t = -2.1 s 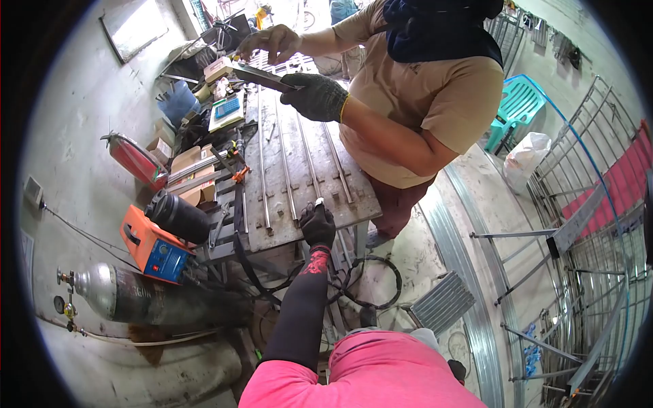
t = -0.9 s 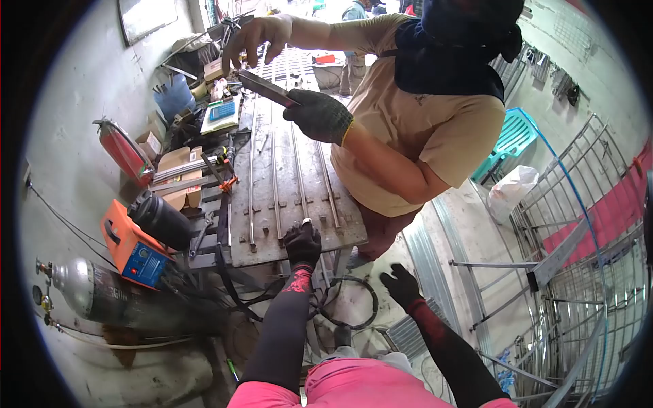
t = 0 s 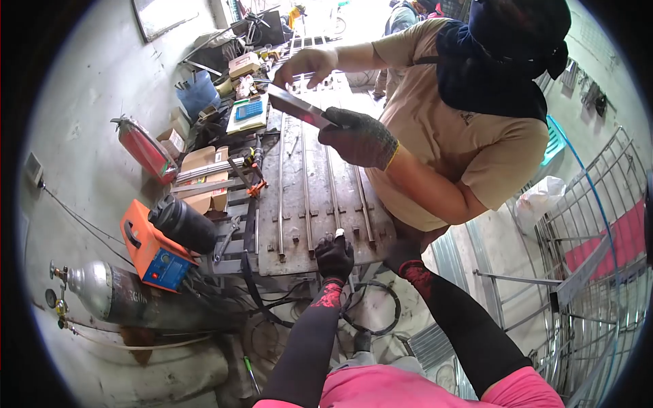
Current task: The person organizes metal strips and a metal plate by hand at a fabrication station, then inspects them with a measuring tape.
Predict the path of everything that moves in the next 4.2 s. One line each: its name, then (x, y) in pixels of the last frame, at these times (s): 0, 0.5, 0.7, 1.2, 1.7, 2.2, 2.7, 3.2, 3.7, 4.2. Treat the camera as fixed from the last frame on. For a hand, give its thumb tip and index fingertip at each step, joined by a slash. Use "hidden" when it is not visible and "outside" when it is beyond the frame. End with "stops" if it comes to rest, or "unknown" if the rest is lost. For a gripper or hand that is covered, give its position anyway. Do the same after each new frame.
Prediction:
shiny rectangular steel tube: (302, 108) (302, 108) (302, 108) (302, 108) (302, 108) (302, 108) (302, 108) (302, 262) (258, 225) (281, 235)
left hand: (348, 244)/(339, 233) (349, 245)/(340, 233) (348, 245)/(338, 234) (348, 245)/(339, 235) (348, 245)/(340, 234) (348, 245)/(339, 234) (349, 242)/(341, 239) (295, 261)/(305, 252) (254, 237)/(266, 228) (245, 242)/(260, 233)
right hand: (387, 260)/(392, 254) (388, 258)/(394, 253) (386, 258)/(392, 254) (387, 259)/(392, 254) (388, 260)/(393, 255) (387, 259)/(394, 254) (389, 257)/(394, 255) (372, 288)/(371, 274) (345, 292)/(335, 260) (352, 303)/(341, 273)

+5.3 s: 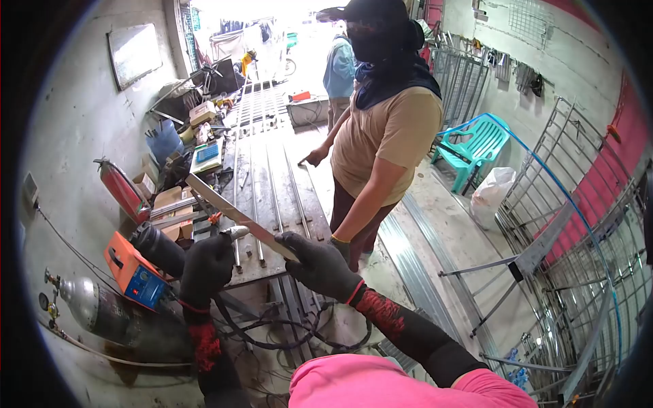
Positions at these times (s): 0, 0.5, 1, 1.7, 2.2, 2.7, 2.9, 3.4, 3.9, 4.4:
shiny rectangular steel tube: (245, 219) (249, 221) (244, 224) (244, 224) (244, 227) (244, 230) (254, 214) (277, 249) (275, 291) (336, 325)
left hand: (229, 246)/(229, 248) (234, 246)/(234, 245) (232, 250)/(239, 239) (236, 251)/(241, 241) (236, 251)/(240, 242) (261, 256)/(259, 240) (286, 275)/(281, 272) (219, 257)/(223, 248) (253, 270)/(268, 271) (324, 336)/(319, 334)
right hand: (291, 265)/(283, 238) (295, 265)/(287, 239) (293, 267)/(285, 241) (294, 268)/(287, 244) (294, 271)/(286, 247) (297, 276)/(290, 248) (300, 268)/(296, 241) (325, 295)/(320, 268) (352, 329)/(351, 307) (418, 405)/(422, 406)

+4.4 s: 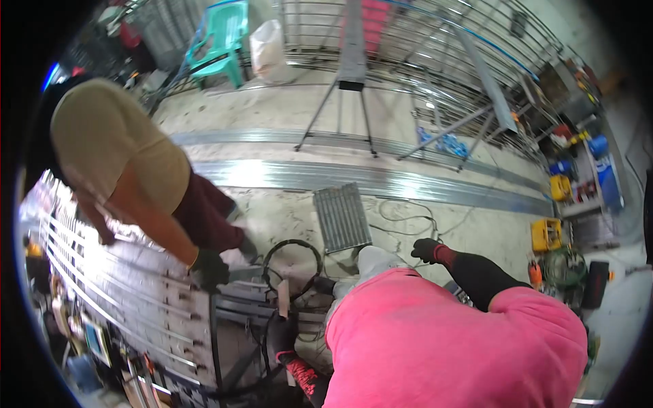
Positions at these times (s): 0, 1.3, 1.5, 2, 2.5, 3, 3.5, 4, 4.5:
shiny rectangular steel tube: (284, 300) (398, 206) (417, 192) (391, 236) (433, 191) (500, 188) (517, 183) (551, 140) (560, 138)
left hand: (291, 315)/(287, 317) (402, 222)/(398, 225) (424, 202)/(413, 201) (401, 244)/(397, 252) (439, 201)/(435, 203) (503, 197)/(498, 197) (520, 187)/(515, 186) (553, 146)/(549, 144) (558, 128)/(557, 130)
right hand: (412, 256)/(415, 252) (473, 277)/(475, 274) (474, 249)/(478, 240) (496, 241)/(496, 234) (497, 267)/(497, 269) (514, 259)/(513, 260) (541, 251)/(541, 251) (561, 212)/(561, 210) (574, 174)/(571, 174)

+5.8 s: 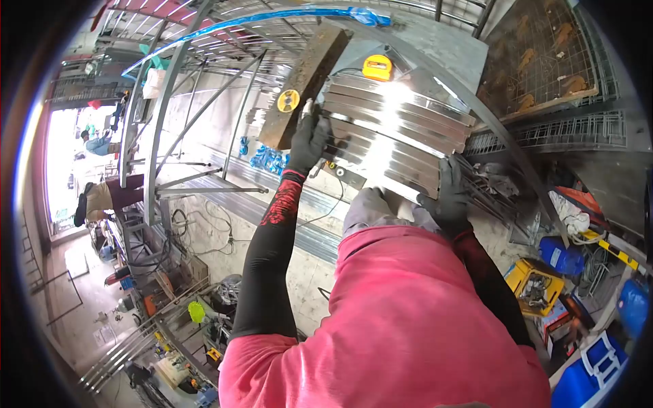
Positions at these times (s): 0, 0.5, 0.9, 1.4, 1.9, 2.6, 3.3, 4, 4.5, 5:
shiny rectangular steel tube: (383, 140) (398, 127) (385, 113) (386, 111) (398, 112) (393, 116) (407, 102) (374, 141) (391, 149) (397, 144)
left hand: (330, 126)/(319, 105) (345, 126)/(335, 110) (324, 95)/(315, 80) (326, 104)/(324, 88) (333, 96)/(327, 83) (336, 102)/(329, 92) (407, 112)/(415, 93) (349, 116)/(367, 117) (371, 152)/(368, 152) (397, 157)/(405, 129)
right hand: (422, 196)/(444, 159) (428, 187)/(459, 154) (454, 140)/(467, 117) (447, 136)/(451, 125) (460, 141)/(468, 132) (456, 145)/(465, 137) (459, 142)/(482, 122) (446, 170)/(451, 144) (464, 167)/(465, 157) (466, 166)/(462, 163)

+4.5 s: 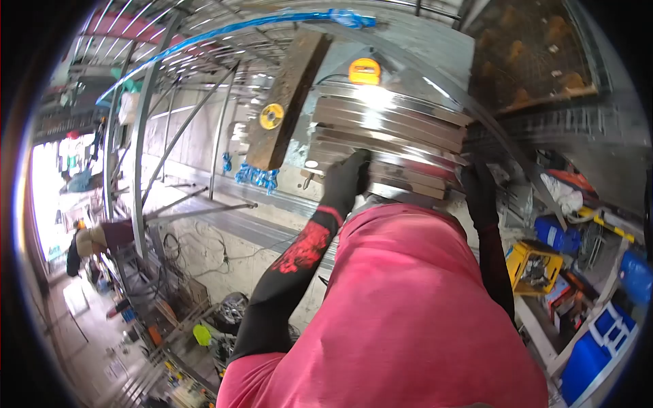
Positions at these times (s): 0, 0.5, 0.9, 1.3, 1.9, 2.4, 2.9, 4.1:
left hand: (367, 163)/(363, 163) (395, 166)/(401, 137) (384, 169)/(382, 143) (383, 168)/(394, 140) (380, 167)/(399, 138) (382, 167)/(399, 138) (338, 138)/(325, 118) (361, 162)/(372, 134)

